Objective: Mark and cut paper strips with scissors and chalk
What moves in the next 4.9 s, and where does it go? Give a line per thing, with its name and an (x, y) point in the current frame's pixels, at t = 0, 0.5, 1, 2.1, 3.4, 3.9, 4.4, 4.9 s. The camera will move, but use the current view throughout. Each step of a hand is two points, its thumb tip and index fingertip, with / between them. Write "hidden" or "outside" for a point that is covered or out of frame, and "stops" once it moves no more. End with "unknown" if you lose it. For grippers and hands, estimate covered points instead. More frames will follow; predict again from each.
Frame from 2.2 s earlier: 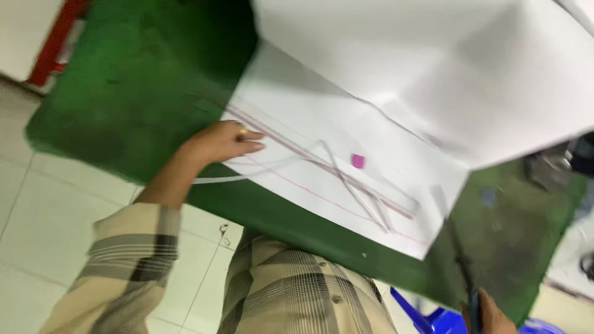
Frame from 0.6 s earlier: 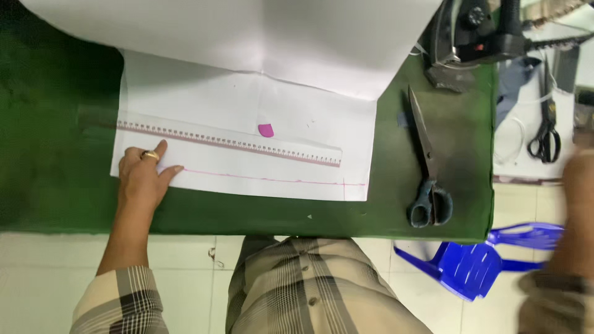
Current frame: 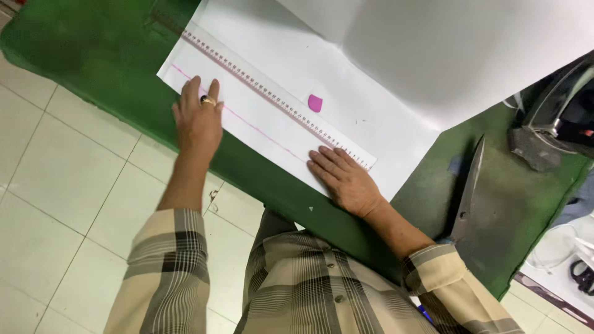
large scissors with blue handles: (463, 212) (463, 212) (462, 221) (453, 254) (429, 243) (408, 230) (393, 221) (373, 207)
white paper strip with pink marks: (255, 139) (255, 139) (255, 139) (255, 139) (255, 139) (255, 139) (255, 139) (274, 167)
left hand: (222, 107)/(215, 84) (318, 186)/(284, 147) (324, 186)/(281, 144) (331, 195)/(281, 145) (331, 194)/(281, 145) (330, 193)/(281, 145) (303, 173)/(284, 145) (273, 165)/(277, 149)
right hand: (324, 181)/(308, 164) (324, 180)/(307, 168) (418, 272)/(446, 243) (492, 288)/(488, 282) (465, 279)/(466, 279) (453, 267)/(444, 262) (435, 259)/(425, 251) (417, 252)/(409, 241)

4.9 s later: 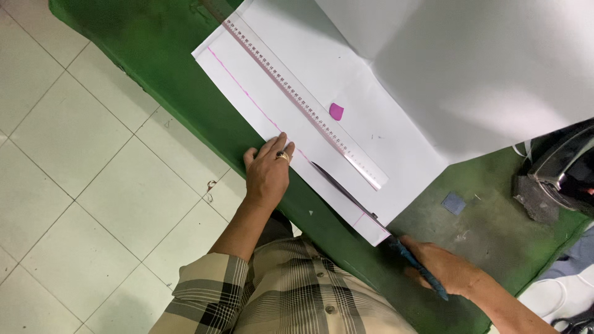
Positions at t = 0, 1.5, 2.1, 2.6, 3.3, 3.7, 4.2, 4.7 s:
large scissors with blue handles: (374, 219) (363, 209) (349, 198) (337, 186) (323, 172) (324, 174) (311, 161) (296, 148)
white paper strip with pink marks: (288, 160) (281, 151) (280, 149) (282, 152) (286, 154) (281, 150) (273, 143) (262, 137)
left hand: (284, 160)/(292, 146) (266, 127)/(258, 109) (265, 129)/(253, 103) (256, 120)/(249, 100) (246, 111)/(248, 100) (231, 90)/(229, 78) (226, 85)/(226, 76) (220, 79)/(226, 74)
right hand: (409, 272)/(403, 261) (397, 256)/(389, 251) (380, 251)/(365, 231) (360, 243)/(356, 216) (342, 227)/(345, 210) (343, 232)/(343, 207) (325, 216)/(328, 197) (309, 201)/(313, 184)

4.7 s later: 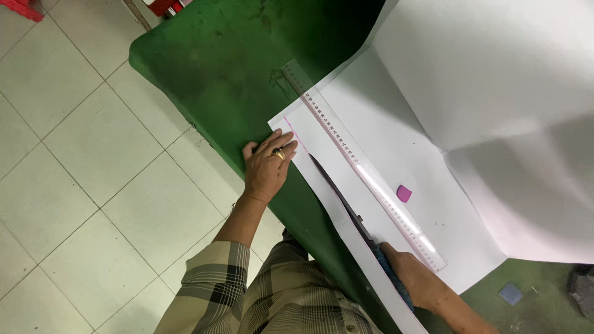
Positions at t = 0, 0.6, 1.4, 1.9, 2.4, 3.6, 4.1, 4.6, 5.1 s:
large scissors with blue handles: (358, 222) (346, 207) (333, 192) (329, 184) (331, 181) outside outside outside outside
white paper strip with pink marks: (345, 232) (331, 225) (313, 220) (297, 220) (296, 224) (387, 252) outside (518, 326) outside
left hand: (292, 151)/(298, 145) (285, 150)/(287, 144) (280, 150)/(285, 139) (281, 150)/(286, 138) (287, 148)/(289, 139) (404, 281)/(405, 281) (485, 297)/(467, 301) (489, 293)/(470, 277) (481, 318)/(464, 313)
right hand: (373, 284)/(373, 261) (362, 277)/(365, 248) (348, 242)/(356, 237) (349, 236)/(352, 232) (360, 234)/(359, 231) outside outside outside outside

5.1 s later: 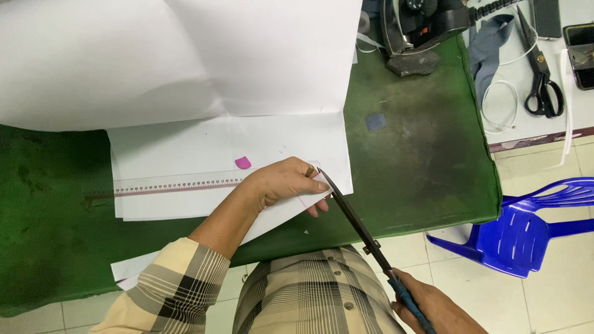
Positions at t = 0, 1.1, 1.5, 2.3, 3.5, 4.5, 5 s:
large scissors with blue handles: (372, 247) (401, 156) (405, 153) (409, 179) (388, 240) (416, 181) (399, 150)
white paper strip with pink marks: (255, 227) (214, 226) (157, 247) (208, 227) (208, 227) (167, 240) (180, 225)
plain white paper strip: hidden (202, 228) (250, 196) (222, 204) (235, 206) stops
left hand: (329, 189)/(324, 197) (330, 189)/(333, 173) (275, 150)/(283, 130) (331, 193)/(333, 189) (348, 160)/(336, 161) (230, 139)/(215, 138) (246, 181)/(247, 170)
right hand: (390, 304)/(384, 276) (395, 206)/(410, 178) (351, 188)/(352, 185) (408, 222)/(419, 201) (387, 293)/(382, 279) (412, 221)/(430, 211) (403, 193)/(406, 172)

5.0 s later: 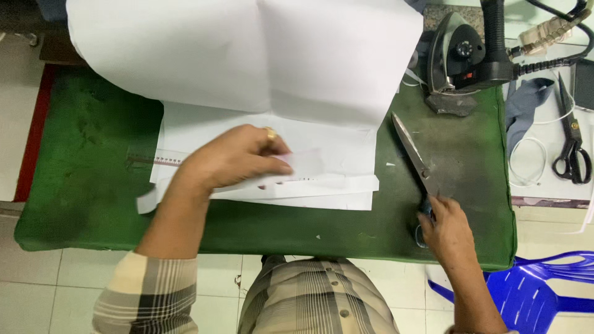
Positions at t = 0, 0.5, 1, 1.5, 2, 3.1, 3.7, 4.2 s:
white paper strip with pink marks: (227, 186) (278, 187) (235, 169) (254, 194) (253, 199) (273, 151) (238, 147) (248, 151)
left hand: (287, 165)/(287, 157) (209, 185)/(210, 167) (339, 236)/(337, 230) (339, 222)/(335, 212) (337, 217)/(330, 216) (345, 207)/(344, 201) (349, 191)/(343, 190) (351, 197)/(342, 191)
right hand: (420, 218)/(426, 199) (381, 192)/(382, 189) (340, 211)/(344, 201) (358, 227)/(359, 221) (353, 224)/(357, 221) (360, 202)/(375, 193) (356, 206)/(371, 188) (358, 204)/(360, 200)

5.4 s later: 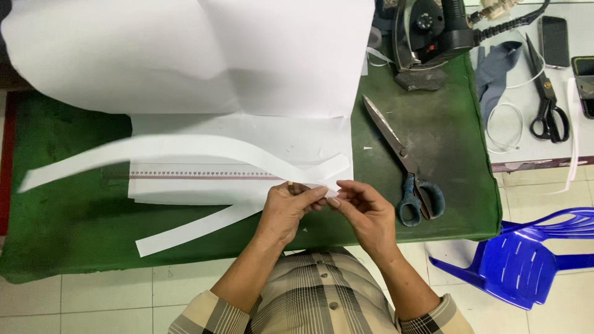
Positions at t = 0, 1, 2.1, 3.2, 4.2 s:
large scissors with blue handles: (405, 158) (405, 158) (380, 184) (328, 197) (339, 206)
white paper strip with pink marks: (181, 145) (212, 128) (139, 118) (165, 152) (171, 109)
left hand: (326, 188)/(314, 193) (331, 185)/(324, 191) (304, 147)/(290, 162) (312, 152)/(299, 174) (316, 155)/(298, 172)
right hand: (330, 201)/(339, 183) (331, 190)/(334, 187) (378, 229)/(375, 217) (334, 266)/(330, 259) (354, 267)/(339, 238)

